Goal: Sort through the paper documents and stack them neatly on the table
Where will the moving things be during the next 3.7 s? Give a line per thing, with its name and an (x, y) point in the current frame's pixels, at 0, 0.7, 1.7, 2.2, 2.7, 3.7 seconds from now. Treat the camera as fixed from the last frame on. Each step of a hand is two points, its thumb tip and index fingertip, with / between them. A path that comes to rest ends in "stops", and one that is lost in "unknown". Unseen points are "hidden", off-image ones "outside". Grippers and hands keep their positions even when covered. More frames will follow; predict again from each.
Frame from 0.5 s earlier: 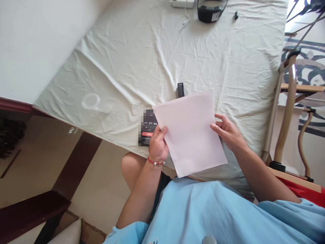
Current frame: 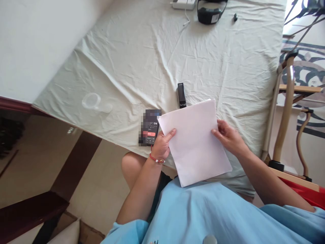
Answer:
stack of white paper sheets: (195, 142) (202, 150) (204, 141) (204, 136) (205, 135) (201, 140)
left hand: (180, 130)/(177, 127) (181, 126)/(185, 128) (183, 121)/(182, 124) (179, 120)/(180, 125) (179, 119)/(181, 125) (178, 122)/(177, 129)
right hand: (211, 130)/(211, 123) (189, 118)/(183, 116) (192, 103)/(191, 109) (192, 99)/(190, 101) (192, 105)/(178, 103) (220, 115)/(221, 116)

